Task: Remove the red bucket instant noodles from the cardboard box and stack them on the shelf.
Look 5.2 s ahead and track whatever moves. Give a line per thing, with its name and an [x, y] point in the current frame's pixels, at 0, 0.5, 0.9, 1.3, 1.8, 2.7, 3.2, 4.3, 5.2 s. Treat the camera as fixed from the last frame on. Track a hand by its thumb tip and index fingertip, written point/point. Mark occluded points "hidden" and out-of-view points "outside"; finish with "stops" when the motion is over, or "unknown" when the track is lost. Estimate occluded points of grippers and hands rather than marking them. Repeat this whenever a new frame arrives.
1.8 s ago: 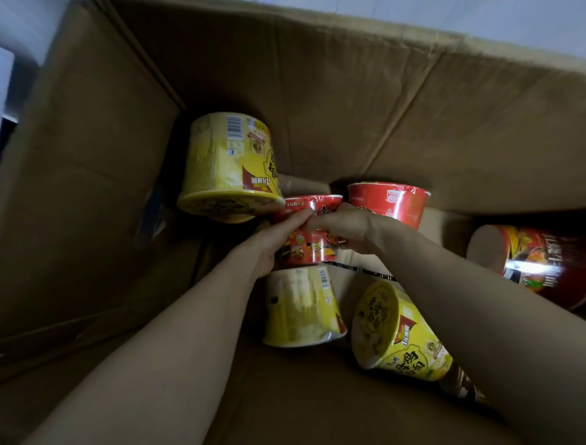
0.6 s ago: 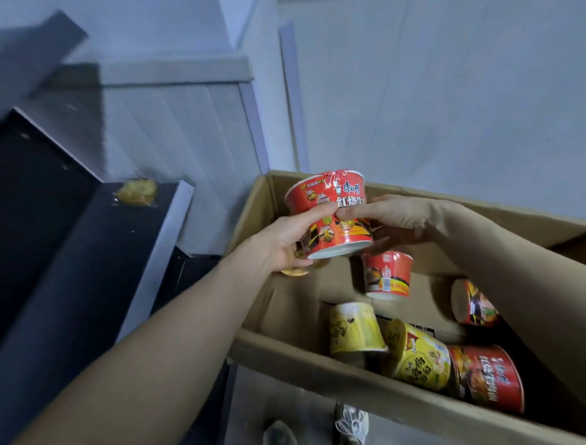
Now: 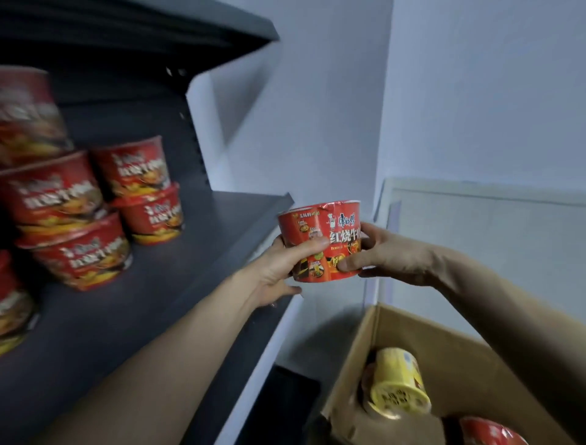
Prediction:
red instant noodle bucket: [322, 240] [184, 189] [143, 135] [138, 100] [118, 106] [107, 107] [111, 109] stops
left hand: [338, 247]/[319, 235] [197, 204]/[186, 178] [163, 142]/[129, 140] [160, 103]/[123, 105] [143, 106]/[84, 108] [132, 113]/[67, 109] [135, 121]/[88, 118] [160, 202]/[139, 208] [105, 252]/[43, 250]
right hand: [340, 272]/[333, 235] [199, 224]/[203, 186] [163, 169]/[160, 134] [164, 131]/[155, 105] [143, 134]/[131, 107] [122, 136]/[119, 106] [138, 137]/[133, 116] [155, 211]/[168, 186] [98, 252]/[109, 219]

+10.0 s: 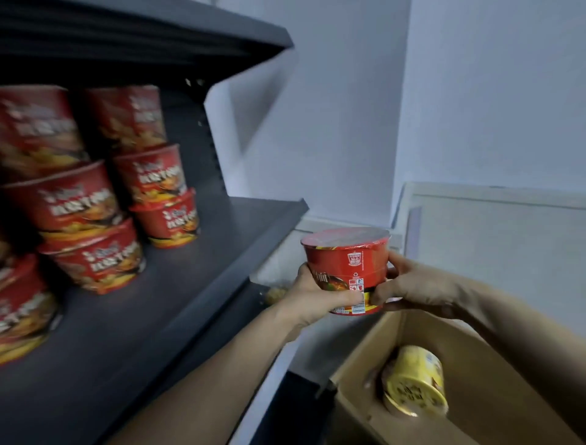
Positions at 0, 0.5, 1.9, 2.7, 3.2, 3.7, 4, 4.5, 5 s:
red instant noodle bucket: [348, 271] [249, 221] [223, 200] [206, 200] [210, 197] stops
left hand: [369, 305]/[346, 269] [261, 244]/[230, 214] [243, 206]/[208, 199] [223, 198]/[198, 207] [225, 206]/[214, 209] [293, 219]/[295, 214] [368, 278]/[365, 272] [498, 423]/[483, 405] outside
right hand: [372, 307]/[358, 264] [260, 252]/[253, 222] [245, 197]/[237, 189] [223, 199]/[220, 187] [230, 195]/[233, 195] [318, 236]/[319, 234] [393, 297]/[392, 300] [508, 431]/[513, 440] outside

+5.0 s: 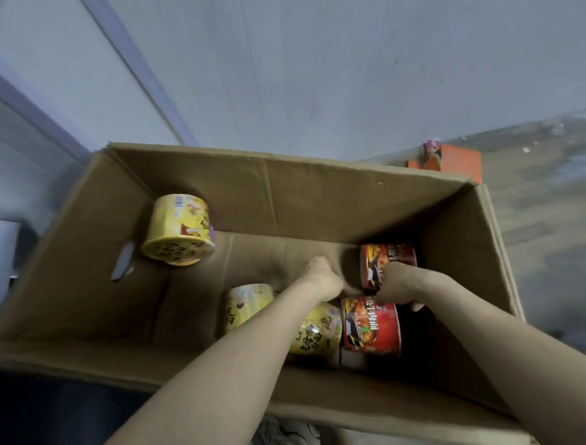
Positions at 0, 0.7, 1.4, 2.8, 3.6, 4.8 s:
red instant noodle bucket: [386, 261] [379, 264] [329, 256] [117, 75] outside hidden
left hand: [334, 280]/[328, 269] [396, 260]/[357, 244] [322, 244]/[310, 259] [168, 150]/[112, 78] outside/[30, 63] unknown
right hand: [377, 293]/[384, 290] [385, 293]/[389, 283] [341, 247]/[344, 251] [127, 96]/[146, 53] [53, 97]/[69, 36] unknown

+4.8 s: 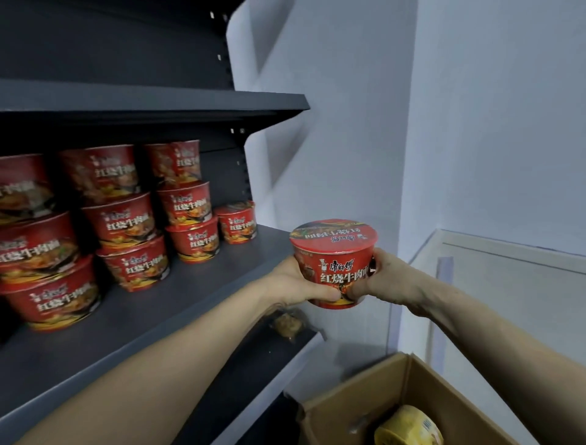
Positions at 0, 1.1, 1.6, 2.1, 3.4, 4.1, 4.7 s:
red instant noodle bucket: [333, 262] [246, 197] [237, 187] [230, 190] [237, 189] stops
left hand: [344, 301]/[328, 260] [253, 209]/[237, 200] [251, 199]/[234, 197] [248, 197]/[223, 201] [340, 316]/[344, 317] outside outside
right hand: [343, 297]/[342, 256] [253, 211]/[252, 191] [252, 200]/[246, 187] [241, 201]/[242, 189] [348, 324]/[349, 330] outside outside

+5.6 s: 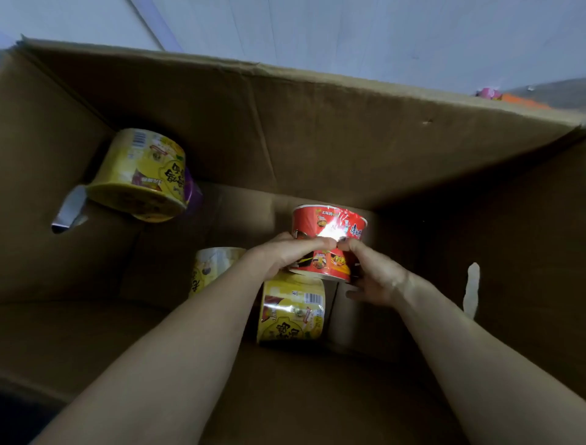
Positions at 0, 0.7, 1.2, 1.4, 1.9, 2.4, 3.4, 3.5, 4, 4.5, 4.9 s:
red instant noodle bucket: [327, 241] [199, 209] outside hidden hidden hidden hidden hidden hidden hidden hidden
left hand: [341, 247]/[314, 242] [194, 276]/[183, 194] outside unknown
right hand: [331, 248]/[333, 258] [219, 262]/[215, 223] outside unknown

